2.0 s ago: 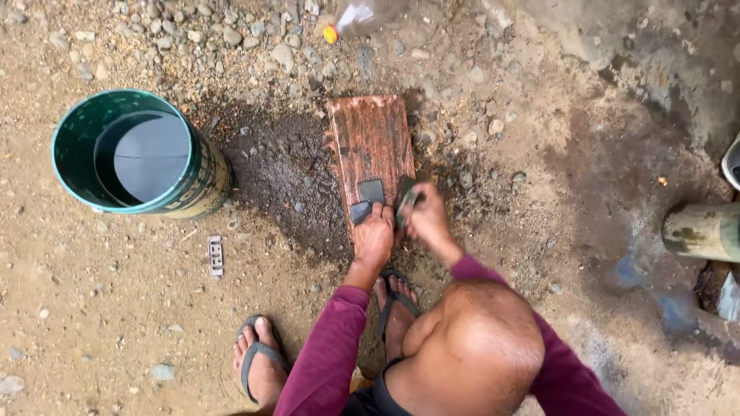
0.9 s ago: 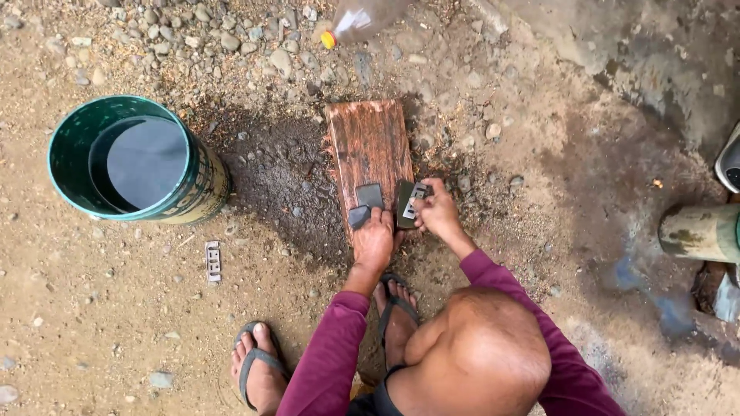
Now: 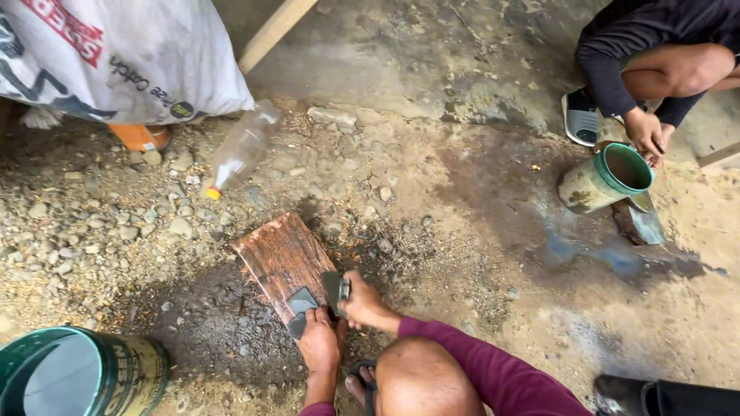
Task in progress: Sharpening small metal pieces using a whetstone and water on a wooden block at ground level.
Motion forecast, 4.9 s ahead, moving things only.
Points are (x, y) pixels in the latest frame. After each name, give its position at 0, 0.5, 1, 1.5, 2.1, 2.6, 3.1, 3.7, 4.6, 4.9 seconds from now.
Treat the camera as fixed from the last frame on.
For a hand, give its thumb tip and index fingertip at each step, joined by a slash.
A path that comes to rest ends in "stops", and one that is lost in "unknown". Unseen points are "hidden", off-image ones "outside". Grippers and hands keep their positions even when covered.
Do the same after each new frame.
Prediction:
slotted metal planer blade: (345, 294) (342, 278) (328, 308) (346, 265) (341, 268) (330, 275) (324, 390) (312, 370) (304, 389) (300, 380)
left hand: (341, 322)/(323, 310) (342, 326)/(324, 317) (339, 310)/(319, 301) (342, 317)/(326, 305) (338, 327)/(320, 319) (311, 321)/(297, 297) outside/(313, 410) (291, 396)/(298, 393) (237, 383)/(255, 361) (250, 370)/(256, 348)
right hand: (342, 303)/(346, 276) (342, 293)/(344, 268) (328, 310)/(331, 289) (339, 286)/(345, 265) (338, 266)/(345, 242) (343, 268)/(318, 224) (346, 371)/(319, 318) (330, 359)/(298, 312) (323, 367)/(290, 328) (315, 363)/(285, 321)

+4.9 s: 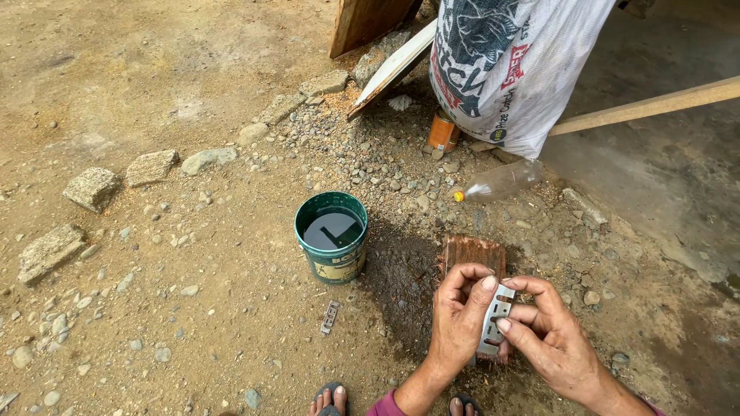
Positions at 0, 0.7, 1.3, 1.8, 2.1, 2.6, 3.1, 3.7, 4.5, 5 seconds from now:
slotted metal planer blade: (496, 320) (482, 299) (497, 288) (501, 269) (488, 259) (515, 319) (511, 328) (521, 311) (504, 331) (499, 327)
left hand: (490, 280)/(492, 277) (461, 286)/(468, 285) (465, 290)/(473, 291) (479, 296)/(483, 287) (475, 283)/(475, 276) (480, 327)/(479, 322) (488, 345)/(481, 328) stops
right hand: (506, 325)/(507, 286) (502, 304)/(506, 271) (517, 297)/(521, 259) (515, 279)/(521, 248) (501, 276)/(506, 233) (513, 325)/(525, 304) (506, 334)/(521, 319) (510, 321)/(524, 309) (505, 325)/(519, 312) (502, 329)/(508, 318)

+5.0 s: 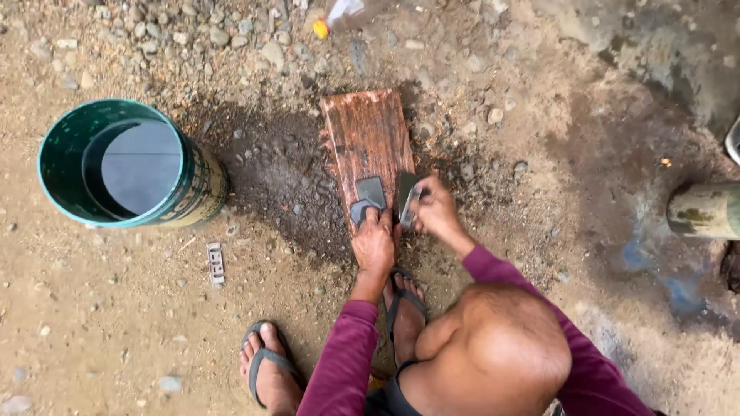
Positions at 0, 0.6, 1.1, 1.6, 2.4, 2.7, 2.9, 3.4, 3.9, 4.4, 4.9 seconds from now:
slotted metal planer blade: (410, 205) (409, 199) (446, 152) (457, 294) (430, 288) (421, 267) (443, 290) (408, 250) (373, 127) (348, 112) (348, 112)
left hand: (399, 229)/(388, 217) (396, 228)/(386, 213) (418, 222)/(392, 178) (486, 316)/(393, 238) (463, 295)/(397, 200) (457, 301)/(402, 199) (470, 315)/(428, 212) (407, 272)/(392, 190) (337, 192)/(341, 187) (347, 217)/(335, 213) (351, 216)/(340, 206)
right hand: (414, 206)/(418, 190) (415, 196)/(419, 181) (451, 141)/(447, 125) (454, 252)/(408, 212) (443, 261)/(480, 269) (447, 240)/(479, 240) (436, 230)/(463, 221) (419, 206)/(431, 166) (381, 142)/(370, 122) (381, 144)/(382, 107) (391, 209)/(425, 173)

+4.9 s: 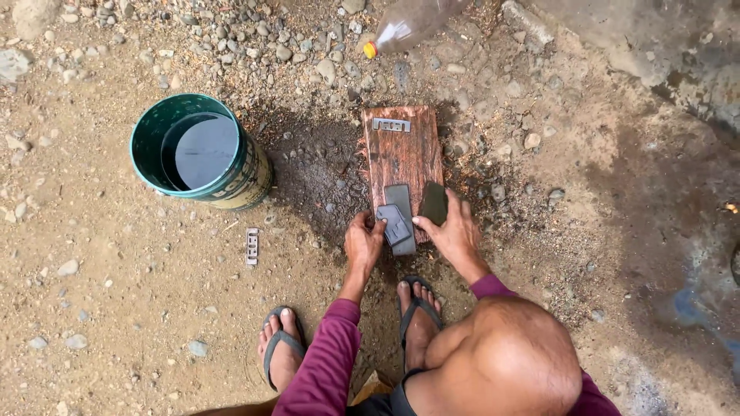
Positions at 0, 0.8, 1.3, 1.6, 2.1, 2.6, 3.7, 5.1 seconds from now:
slotted metal planer blade: (252, 246) (252, 246) (252, 246) (252, 246) (252, 246) (247, 245) (426, 222) (489, 236)
dark green whetstone: (432, 205) (483, 190) (469, 166) (433, 133) (425, 128) stops
small dark gray whetstone: (393, 224) (362, 180) (388, 153) stops
long gray whetstone: (400, 213) (400, 213) (400, 213) (400, 213) (397, 218) (422, 211) (415, 217) (415, 215)
left hand: (380, 224)/(371, 214) (344, 185)/(340, 178) (367, 162)/(361, 153) (351, 206)/(345, 198) (238, 255)/(227, 256) (253, 252)/(241, 255) (185, 138)/(183, 140) (452, 248)/(433, 218)
right hand: (418, 220)/(454, 190) (475, 207)/(502, 178) (463, 184)/(487, 150) (436, 153)/(445, 116) (391, 238)/(409, 210) (423, 235)/(441, 203) (425, 200)/(417, 204) (482, 240)/(483, 231)

